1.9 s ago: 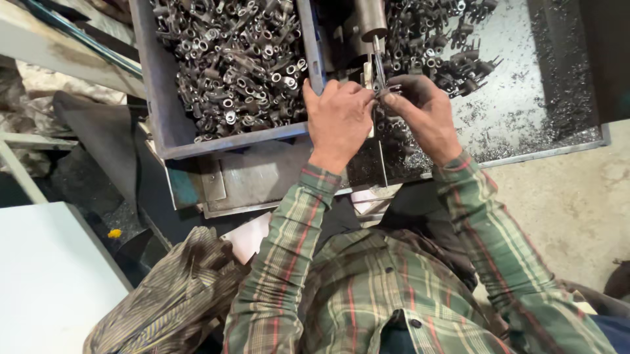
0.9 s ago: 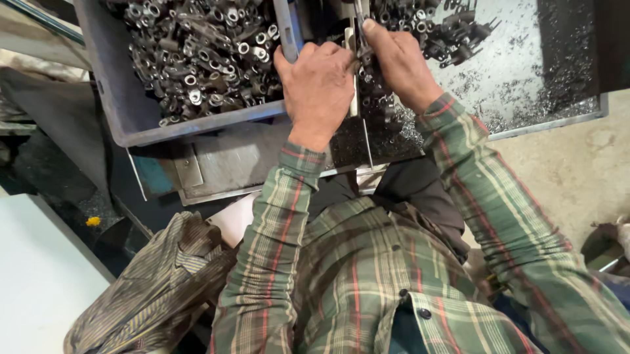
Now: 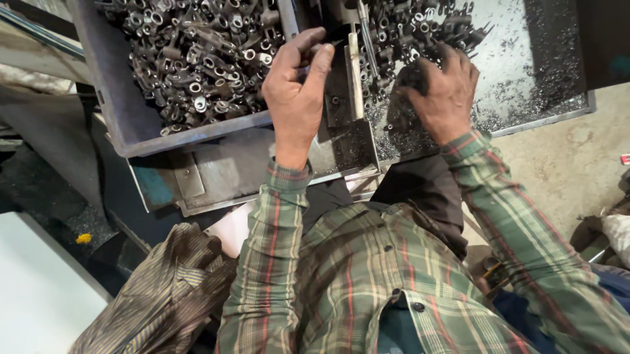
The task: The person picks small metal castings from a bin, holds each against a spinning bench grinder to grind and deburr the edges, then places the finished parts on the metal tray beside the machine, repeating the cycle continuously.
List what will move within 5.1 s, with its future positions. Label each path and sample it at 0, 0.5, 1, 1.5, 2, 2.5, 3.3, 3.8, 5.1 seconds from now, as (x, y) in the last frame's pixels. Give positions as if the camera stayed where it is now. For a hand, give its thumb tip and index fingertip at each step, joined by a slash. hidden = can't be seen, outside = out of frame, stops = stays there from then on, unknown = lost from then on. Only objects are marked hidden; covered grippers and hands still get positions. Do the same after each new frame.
small dark metal casting: hidden (413, 81) (371, 85) (371, 87) (371, 89) (368, 72) (368, 72) hidden hidden
small dark metal casting: hidden hidden hidden hidden hidden hidden hidden (421, 102) (372, 70)
left hand: (328, 51)/(318, 32) (357, 69)/(347, 53) (364, 100)/(354, 82) (367, 97)/(359, 71) (354, 88)/(355, 78) (350, 70)/(351, 59) (356, 80)/(349, 70) (311, 50)/(312, 34) (352, 82)/(354, 79)
right hand: (402, 92)/(420, 64) (397, 131)/(394, 118) (394, 85)/(390, 76) (379, 93)/(379, 68) (389, 98)/(389, 76) (383, 74)/(382, 57) (381, 74)/(383, 60) (409, 109)/(420, 104) (385, 70)/(390, 65)

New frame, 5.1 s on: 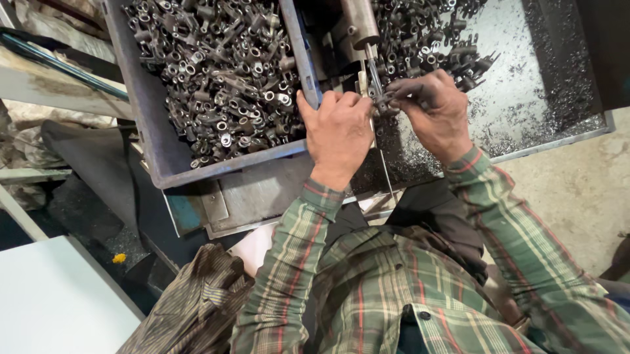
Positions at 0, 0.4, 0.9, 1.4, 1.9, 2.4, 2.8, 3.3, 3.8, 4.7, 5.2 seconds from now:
small dark metal casting: hidden hidden hidden hidden (428, 107) (395, 128) (381, 114) (386, 114) (382, 100) (382, 108) hidden
left hand: (364, 111)/(366, 109) (362, 104)/(363, 100) (366, 102)/(363, 101) (371, 119)/(365, 118) (318, 81)/(317, 68) (388, 136)/(367, 101) (374, 122)/(364, 113) (378, 117)/(375, 100) (360, 105)/(367, 92) (371, 116)/(369, 112) (329, 88)/(329, 73)
right hand: (395, 99)/(400, 95) (394, 94)/(398, 85) (395, 89)/(398, 84) (394, 110)/(398, 100) (426, 119)/(445, 114) (415, 124)/(417, 114) (399, 110)/(405, 108) (397, 116)/(396, 94) (398, 101)/(398, 86) (404, 127)/(401, 115) (419, 128)/(423, 116)

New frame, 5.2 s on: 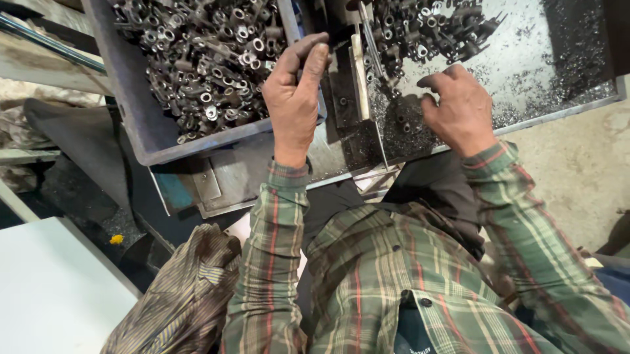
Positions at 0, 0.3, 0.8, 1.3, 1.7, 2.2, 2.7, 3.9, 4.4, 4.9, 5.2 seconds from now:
small dark metal casting: hidden hidden hidden (446, 39) (402, 46) (398, 98) (381, 80) (376, 64) (376, 60) (379, 86) (311, 60)
left hand: (320, 55)/(320, 38) (332, 54)/(330, 41) (342, 54)/(340, 44) (341, 55)/(339, 46) (340, 53)/(339, 45) (385, 104)/(363, 75) (373, 95)/(359, 69) (362, 79)/(359, 68) (372, 78)/(362, 70) (369, 89)/(364, 76) (295, 54)/(304, 43)
right hand: (418, 100)/(423, 88) (391, 118)/(406, 106) (435, 115)/(447, 109) (444, 66)/(442, 65) (402, 65)/(407, 68) (414, 103)/(413, 93) (400, 77)/(401, 66) (395, 43)/(385, 64) (395, 39)/(382, 48) (421, 67)/(397, 97) (428, 83)/(437, 82)

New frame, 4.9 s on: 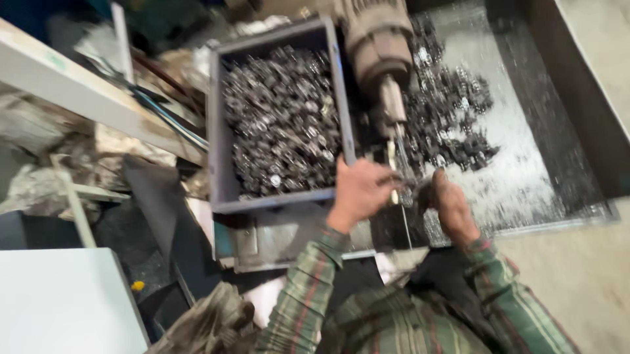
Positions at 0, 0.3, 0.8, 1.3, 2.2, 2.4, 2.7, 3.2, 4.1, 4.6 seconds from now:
small dark metal casting: (406, 182) (356, 155) hidden hidden hidden hidden hidden hidden hidden hidden
small dark metal casting: hidden hidden (435, 187) (409, 176) (403, 157) (403, 158) (399, 161) (330, 134) hidden hidden
small dark metal casting: hidden hidden hidden hidden hidden hidden hidden hidden (409, 184) (386, 163)
left hand: (397, 183)/(394, 173) (345, 150)/(352, 143) (404, 185)/(395, 168) (400, 179)/(394, 174) (398, 166)/(394, 164) (397, 166)/(393, 167) (391, 168)/(388, 167) (330, 148)/(333, 140) (403, 193)/(396, 180) (381, 176)/(379, 168)
right hand: (440, 173)/(420, 194) (446, 186)/(455, 187) (428, 191)/(435, 193) (425, 160)/(417, 172) (413, 139)/(403, 161) (413, 140)/(409, 167) (411, 143)/(409, 169) (443, 168)/(452, 170) (423, 174)/(418, 195) (396, 170)/(391, 158)

